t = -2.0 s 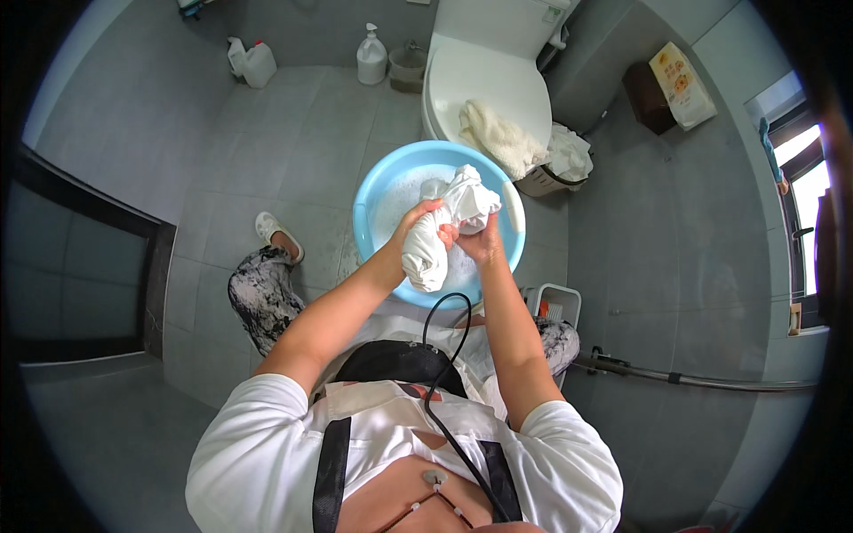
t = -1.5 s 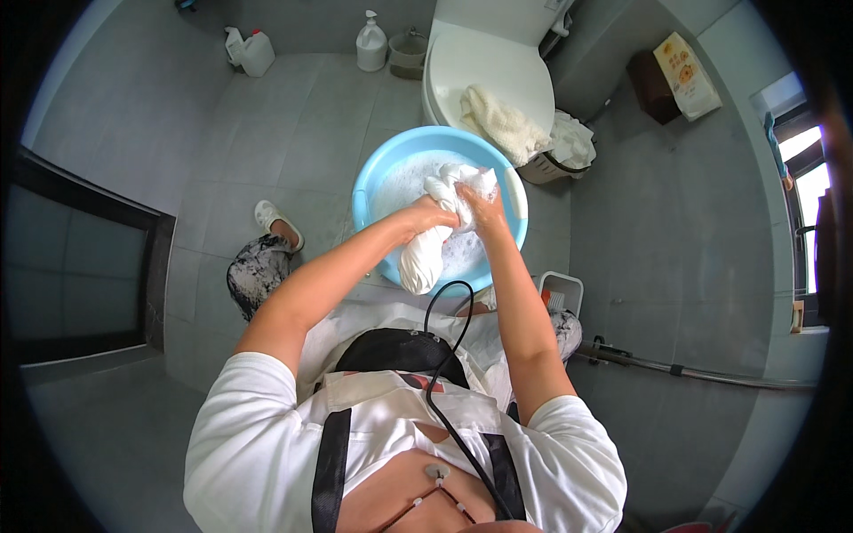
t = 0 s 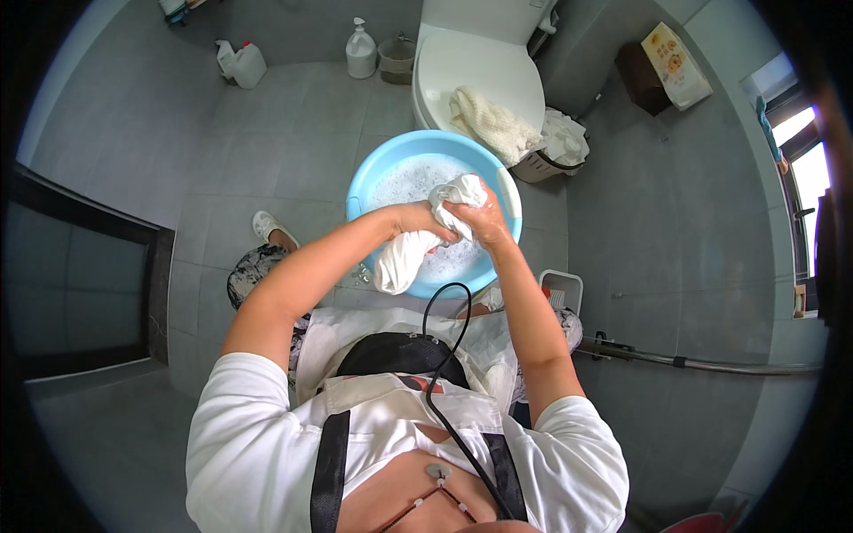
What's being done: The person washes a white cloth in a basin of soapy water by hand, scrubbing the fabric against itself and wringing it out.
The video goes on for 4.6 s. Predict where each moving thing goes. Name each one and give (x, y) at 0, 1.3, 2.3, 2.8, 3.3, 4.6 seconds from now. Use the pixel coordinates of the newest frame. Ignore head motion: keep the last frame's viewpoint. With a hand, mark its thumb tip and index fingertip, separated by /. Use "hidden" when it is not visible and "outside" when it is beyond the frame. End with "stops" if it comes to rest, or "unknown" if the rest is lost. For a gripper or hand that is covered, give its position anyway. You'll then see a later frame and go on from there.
white garment: (435, 227) (450, 228) (452, 217) (448, 224) (436, 218) (446, 235)
left hand: (454, 238)/(460, 230) (463, 203)/(491, 222) (458, 237)/(450, 180) (451, 238)/(451, 192) (450, 210)/(460, 213) (469, 227)/(472, 219)
right hand: (447, 206)/(453, 186) (535, 182)/(490, 142) (469, 184)/(476, 183) (472, 174)/(479, 174) (502, 161)/(474, 153) (459, 173)/(471, 171)

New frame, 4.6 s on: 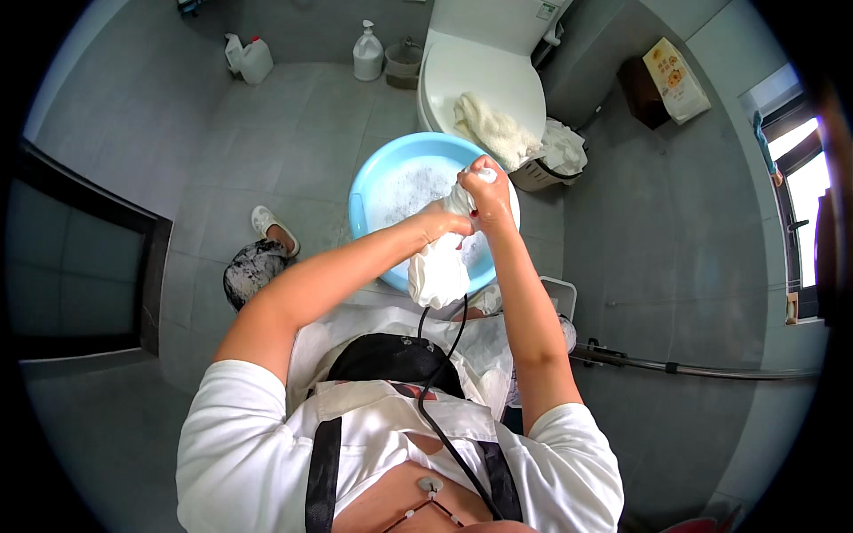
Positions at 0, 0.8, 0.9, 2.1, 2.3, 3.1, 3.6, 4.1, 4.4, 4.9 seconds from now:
white garment: (446, 237) (461, 206) (461, 211) (435, 192) (464, 196) (495, 71) (470, 77) stops
left hand: (470, 229)/(473, 222) (464, 216)/(457, 195) (461, 221)/(457, 201) (439, 169)/(420, 152) (414, 167)/(420, 164) (398, 181)/(405, 180) (393, 198)/(398, 196) (396, 220)/(393, 214) (403, 219)/(401, 214) (403, 206)/(411, 212)
right hand: (462, 176)/(474, 175) (493, 180)/(495, 184) (493, 188)/(494, 191) (437, 243)/(445, 210) (477, 234)/(473, 209) (521, 79)/(517, 68) (470, 191)/(472, 177) (444, 247)/(443, 243) (443, 237)/(443, 234) (492, 182)/(475, 173)

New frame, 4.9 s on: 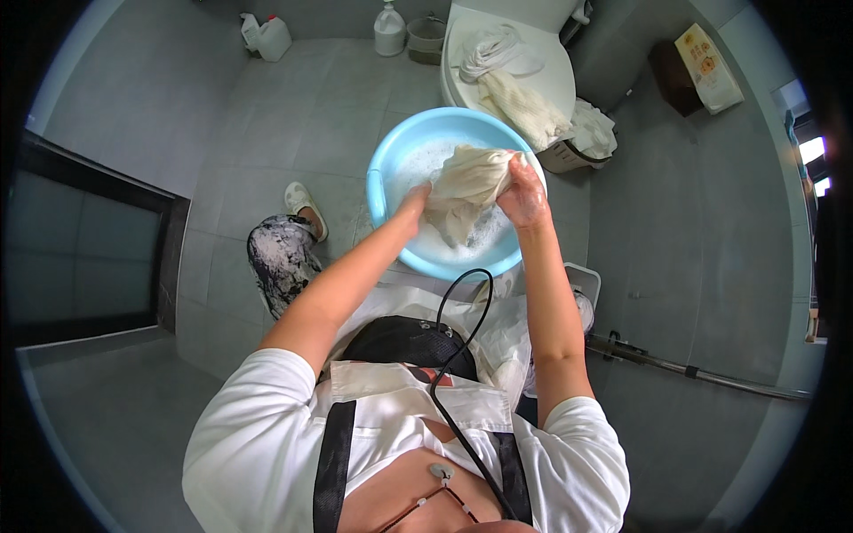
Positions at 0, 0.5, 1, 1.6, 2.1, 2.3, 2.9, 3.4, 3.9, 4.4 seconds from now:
cream garment with a small brown patch: (467, 191) (462, 187) (458, 197) (443, 188) (458, 191) (464, 186) (465, 185) (457, 200) (459, 203) (448, 202)
left hand: (429, 181)/(437, 188) (422, 154)/(457, 162) (409, 163)/(433, 169) (435, 193)/(432, 188) (426, 162)/(436, 164) (421, 148)/(425, 147) (435, 159)/(427, 147) (442, 193)/(437, 182) (445, 164)/(447, 170) (435, 161)/(448, 169)
right hand: (517, 158)/(500, 149) (509, 159)/(502, 146) (491, 184)/(499, 175) (447, 196)/(456, 179) (512, 172)/(498, 172) (526, 161)/(510, 158) (514, 171)/(511, 167) (479, 206)/(482, 199) (483, 179)/(478, 175) (447, 183)/(455, 182)

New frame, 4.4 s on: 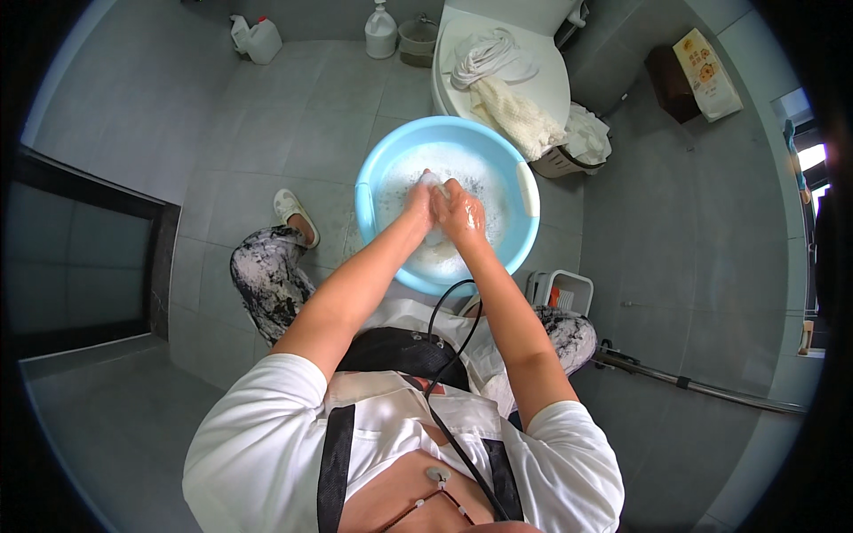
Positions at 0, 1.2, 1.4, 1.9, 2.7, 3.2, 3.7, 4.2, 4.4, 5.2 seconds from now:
cream garment with a small brown patch: (436, 213) (466, 155) (470, 133) (462, 191) (473, 156) (498, 158) (458, 215) (439, 214) (447, 212) (439, 206)
left hand: (423, 170)/(436, 178) (410, 107)/(428, 84) (404, 64)/(426, 33) (423, 162)/(434, 151) (410, 186)/(408, 177) (421, 167)/(444, 173) (416, 202)/(402, 169) (413, 184)/(408, 167) (409, 166)/(406, 153) (422, 187)/(415, 179)
right hand: (434, 195)/(442, 193) (550, 132)/(540, 115) (584, 106)/(578, 84) (507, 184)/(503, 169) (507, 133)/(493, 134) (558, 131)/(529, 121) (491, 217)/(511, 221) (470, 205)/(470, 189) (493, 205)/(495, 199) (439, 244)/(459, 215)

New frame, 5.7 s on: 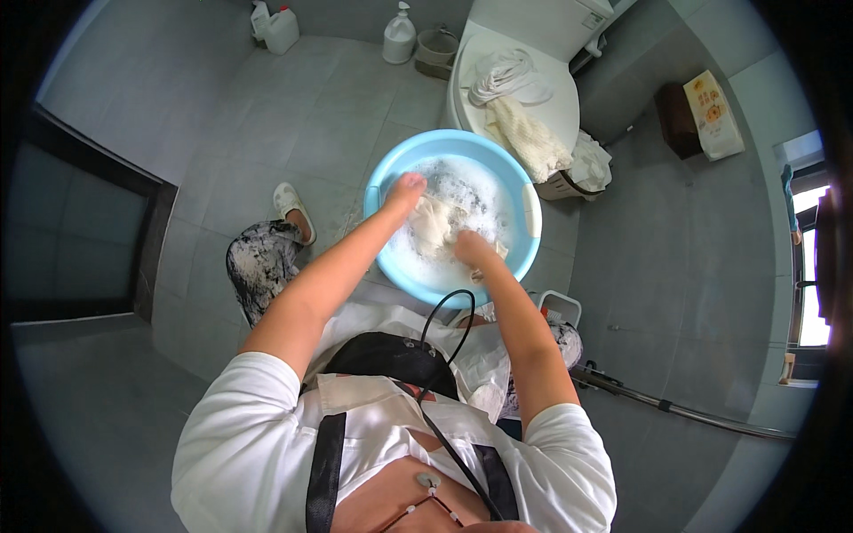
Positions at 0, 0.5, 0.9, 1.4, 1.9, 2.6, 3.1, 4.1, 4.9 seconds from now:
cream garment with a small brown patch: (436, 223) (444, 220) (451, 201) (459, 190) (460, 188) (487, 194) (460, 216) (458, 234) (449, 222)
left hand: (425, 180)/(423, 180) (439, 172)/(446, 185) (441, 149)/(452, 150) (435, 134)/(440, 136) (427, 120)/(419, 114) (498, 146)/(511, 153) (426, 163)/(427, 158) (439, 190)/(441, 189) (433, 195)/(432, 197)
right hand: (457, 249)/(456, 241) (470, 243)/(462, 214) (474, 237)/(479, 222) (482, 215)/(480, 213) (504, 211)/(504, 209) (469, 212)/(468, 199) (489, 214)/(504, 203) (472, 222)/(468, 212) (464, 247)/(459, 221)

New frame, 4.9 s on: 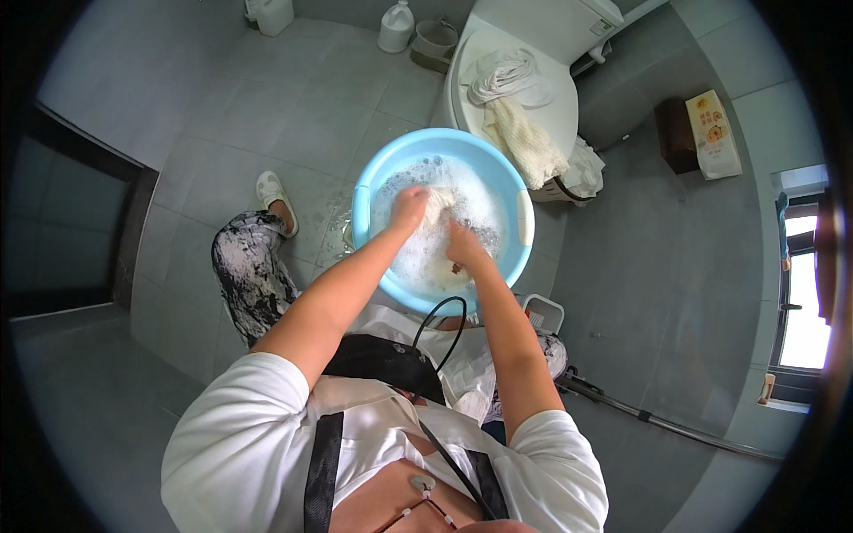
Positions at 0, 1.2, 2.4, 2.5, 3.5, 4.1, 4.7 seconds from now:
cream garment with a small brown patch: (440, 220) (438, 220) (426, 236) (428, 238) (443, 220) (453, 210) (447, 208)
left hand: (425, 192)/(424, 194) (429, 174)/(448, 187) (406, 189)/(414, 192) (407, 188)/(417, 192) (422, 182)/(443, 195) (446, 174)/(459, 179) (419, 167)/(419, 163)
right hand: (453, 246)/(449, 220) (432, 251)/(434, 217) (444, 229)/(444, 223) (441, 227)/(441, 221) (451, 202)/(470, 173) (482, 200)/(460, 200) (498, 205)/(509, 191)

